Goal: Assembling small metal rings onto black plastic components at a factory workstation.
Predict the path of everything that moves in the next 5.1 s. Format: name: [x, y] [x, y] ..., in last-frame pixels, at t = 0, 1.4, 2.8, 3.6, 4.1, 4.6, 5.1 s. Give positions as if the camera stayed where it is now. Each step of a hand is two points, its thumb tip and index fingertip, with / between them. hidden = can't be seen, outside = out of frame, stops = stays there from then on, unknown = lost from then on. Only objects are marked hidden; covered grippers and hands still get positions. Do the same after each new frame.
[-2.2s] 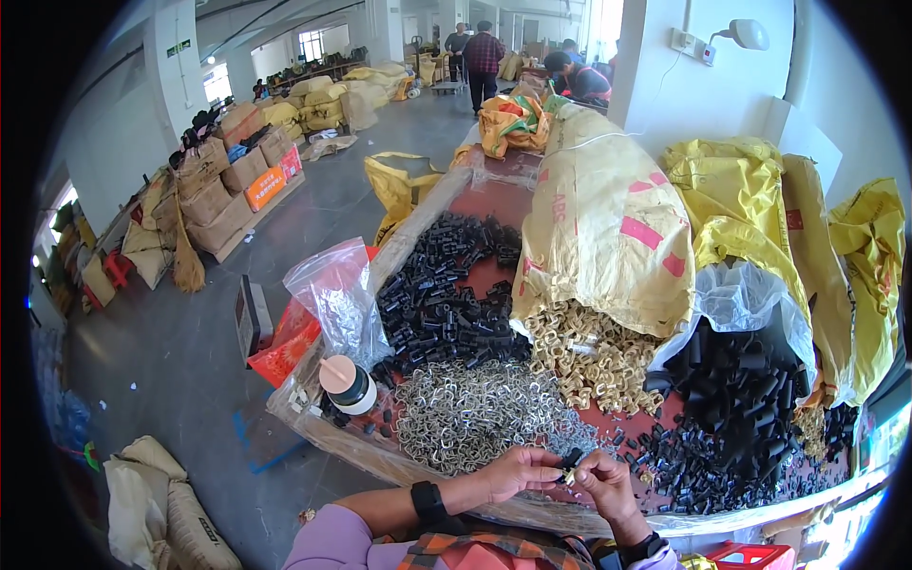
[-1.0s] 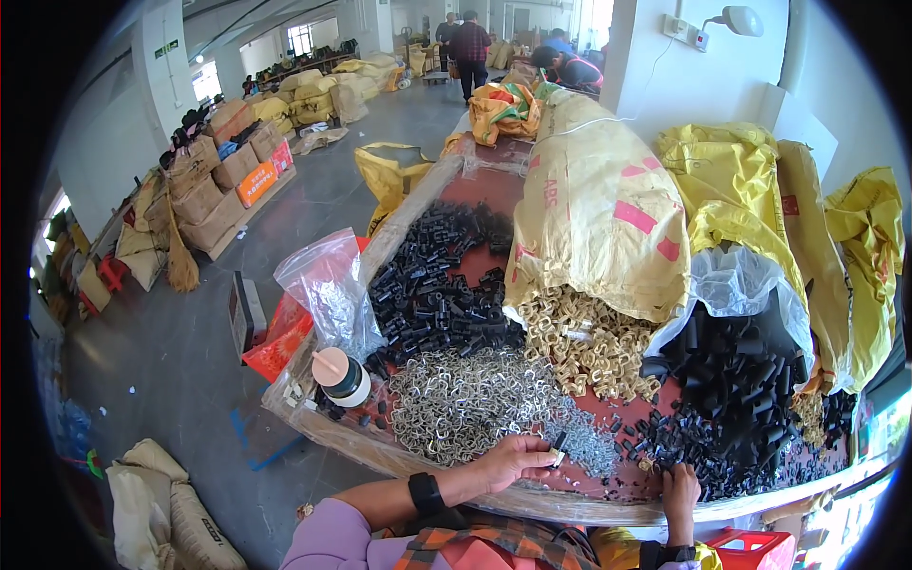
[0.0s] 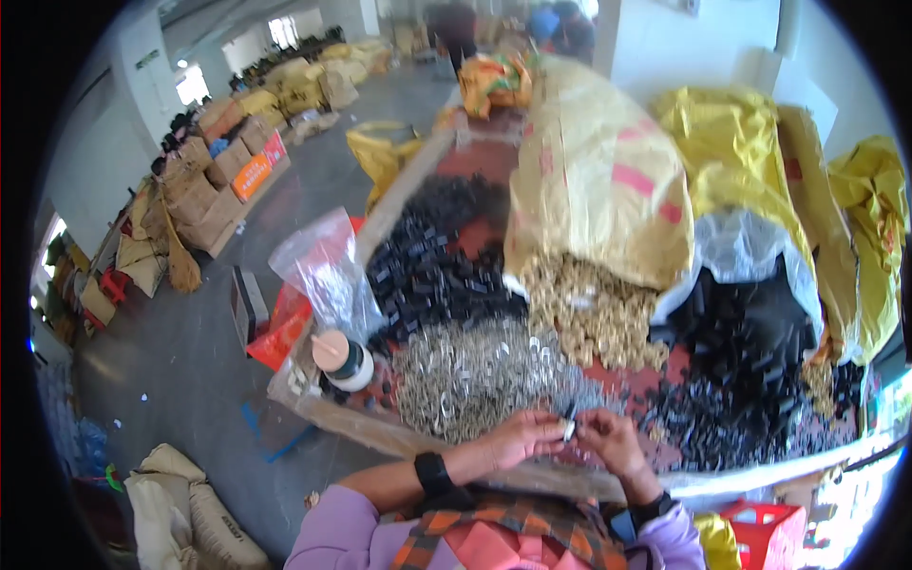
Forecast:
black plastic core with tan clip: [569, 422] [574, 423] [569, 410] [557, 407] stops
black cylindrical handle sleeve: hidden hidden hidden [671, 340] [697, 348] [729, 355] [681, 357]
left hand: [561, 425]/[571, 422] [564, 434]/[569, 430] [558, 413]/[566, 413] [544, 411]/[554, 405] [545, 410]/[554, 409] [544, 407]/[553, 406] [543, 405]/[553, 400]
right hand: [578, 428]/[577, 421] [582, 441]/[585, 418] [666, 349]/[667, 342] [662, 350]/[673, 339] [693, 348]/[690, 344] [745, 345]/[729, 331] [684, 356]/[685, 352]

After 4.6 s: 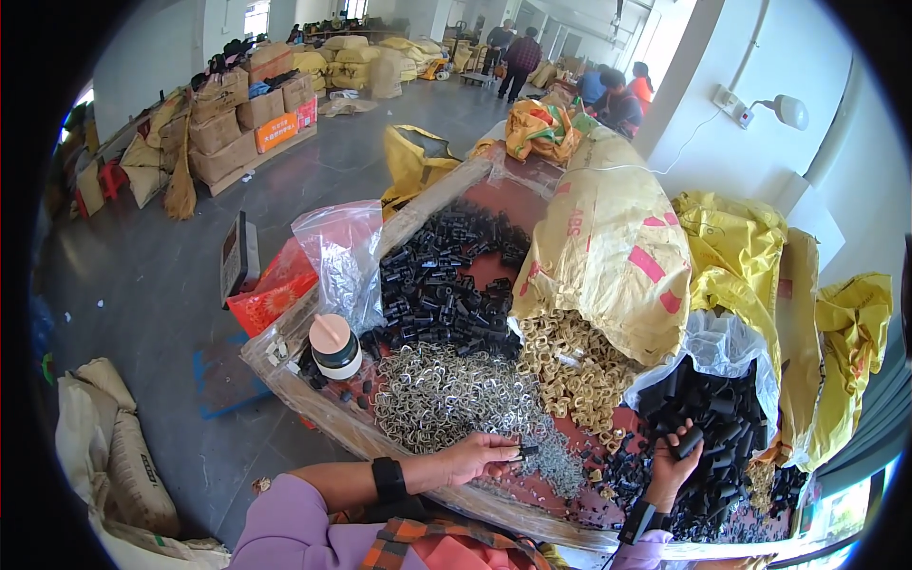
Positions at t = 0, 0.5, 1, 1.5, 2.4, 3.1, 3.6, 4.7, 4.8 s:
black cylindrical handle sleeve: [687, 442] [643, 434] [548, 468] [542, 477] [549, 473] [558, 489] outside hidden hidden
left hand: [514, 450]/[522, 451] [515, 448]/[523, 446] [521, 458]/[528, 456] [526, 472]/[529, 469] [540, 453]/[542, 450] [549, 488]/[553, 469] [534, 473]/[535, 460] [551, 481]/[561, 471] [554, 485]/[562, 479]
right hand: [703, 436]/[692, 422] [647, 434]/[648, 431] [548, 467]/[545, 458] [538, 474]/[537, 465] [580, 471]/[538, 437] [592, 485]/[550, 461] outside [567, 488]/[563, 484] [566, 487]/[557, 484]

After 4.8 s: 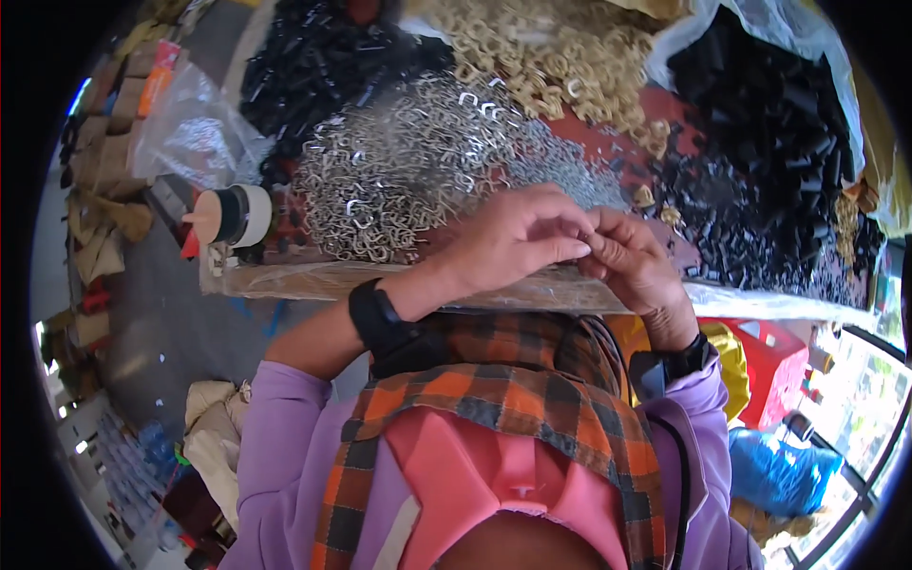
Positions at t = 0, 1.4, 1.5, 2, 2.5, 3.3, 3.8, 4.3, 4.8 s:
black plastic core: hidden hidden [372, 64] [546, 178] [571, 211] [584, 224] [576, 241] [554, 231] [548, 211]
left hand: [573, 239]/[582, 226] [376, 83]/[369, 67] [371, 71]/[367, 55] [540, 173]/[545, 152] [549, 190]/[575, 187] [560, 216]/[585, 211] [555, 238]/[577, 240] [536, 223]/[562, 229] [526, 227]/[548, 217]
right hand: [593, 237]/[578, 234] [635, 216]/[627, 210] [634, 216]/[626, 210] [608, 225]/[617, 185] [571, 225]/[593, 170] [577, 229]/[582, 181] [569, 252]/[555, 217] [647, 202]/[653, 177] [560, 273]/[551, 247]

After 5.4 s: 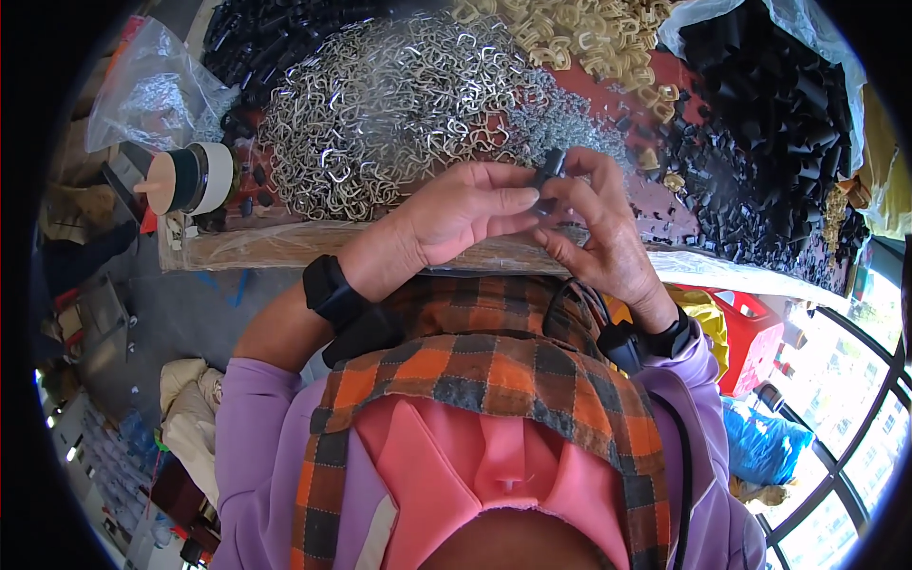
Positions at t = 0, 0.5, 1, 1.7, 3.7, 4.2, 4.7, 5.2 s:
black plastic core: [549, 177] [543, 185] [522, 187] [491, 166] [525, 177] [550, 186] [518, 179] [550, 197]
tan plastic clip: [648, 160] [648, 160] [648, 160] [648, 160] [648, 160] [648, 160] [634, 174] [615, 192]
left hand: [526, 190]/[547, 179] [519, 192]/[538, 184] [498, 188]/[514, 183] [460, 172]/[483, 166] [503, 194]/[522, 187] [529, 196]/[545, 194] [498, 188]/[514, 188] [530, 191]/[539, 202]
right hand: [546, 231]/[549, 191] [555, 250]/[543, 201] [542, 255]/[519, 207] [537, 160]/[529, 126] [548, 214]/[537, 204] [656, 173]/[666, 166] [648, 179]/[653, 176] [618, 203]/[621, 173]

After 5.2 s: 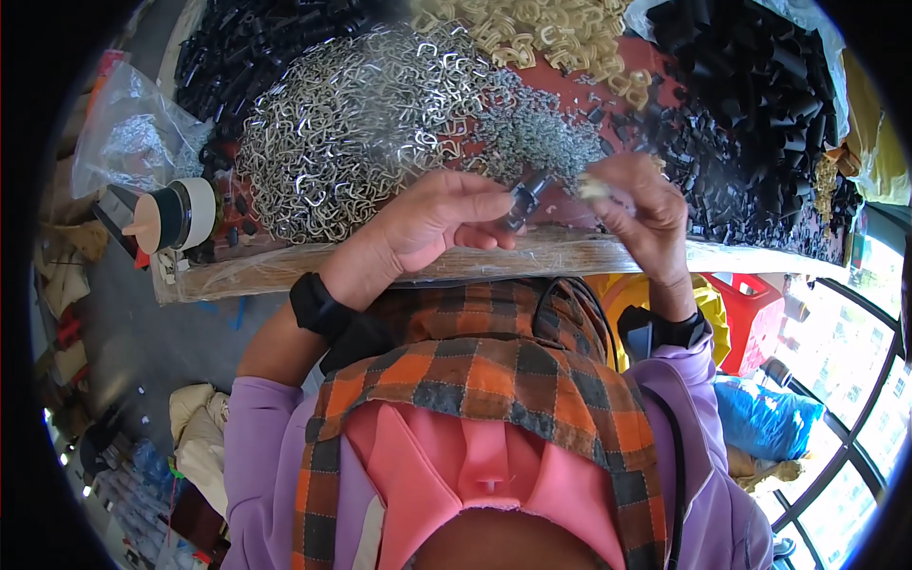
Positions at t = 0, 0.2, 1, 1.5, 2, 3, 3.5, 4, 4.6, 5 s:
black plastic core: [524, 199] [522, 223] [532, 203] [533, 200] [505, 198] [498, 196] [502, 172] [576, 176] hidden hidden
tan plastic clip: [593, 187] [542, 215] [525, 216] [528, 213] [515, 211] [488, 208] [487, 178] [555, 172] hidden hidden
black cylindrical handle sleeve: hidden hidden hidden hidden hidden hidden hidden [634, 190] [576, 210] [580, 221]
left hand: [503, 196]/[515, 206] [512, 196]/[523, 217] [516, 210]/[529, 207] [519, 212]/[528, 205] [491, 206]/[504, 197] [482, 209]/[498, 207] [483, 180]/[492, 165] [553, 180]/[562, 162] [549, 190]/[553, 180] [560, 208]/[567, 177]
right hand: [596, 198]/[596, 167] [554, 230]/[547, 191] [641, 190]/[642, 168] [633, 189]/[627, 166] [515, 219]/[521, 191] [537, 229]/[545, 194] [721, 94]/[738, 96] [637, 199]/[634, 155] [552, 242]/[555, 143] [559, 269]/[551, 148]

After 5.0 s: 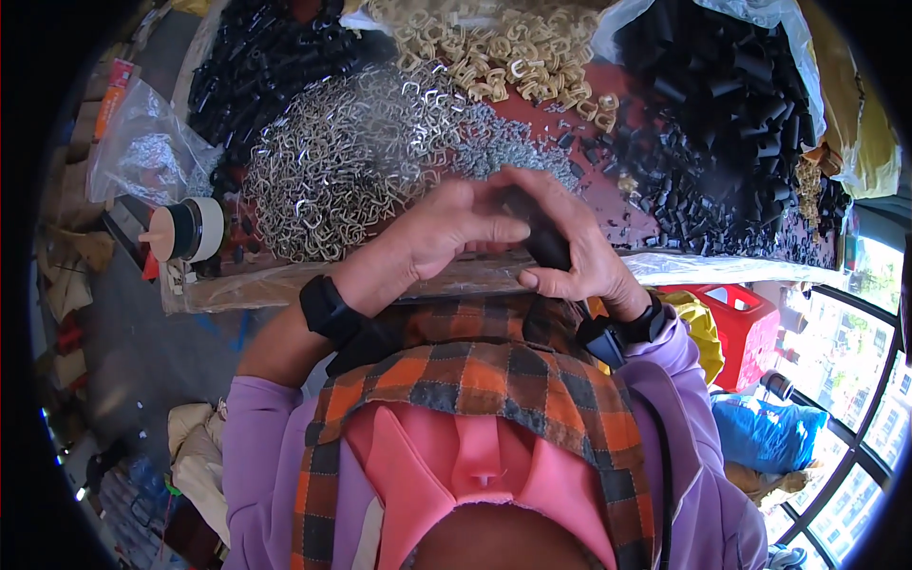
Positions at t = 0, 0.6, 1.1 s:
black cylindrical handle sleeve: [542, 238] [561, 257] hidden
left hand: [523, 227]/[533, 201] [538, 254]/[547, 220] [460, 176]/[466, 160]
right hand: [523, 282]/[511, 174] [550, 292]/[542, 219] [676, 339]/[685, 333]

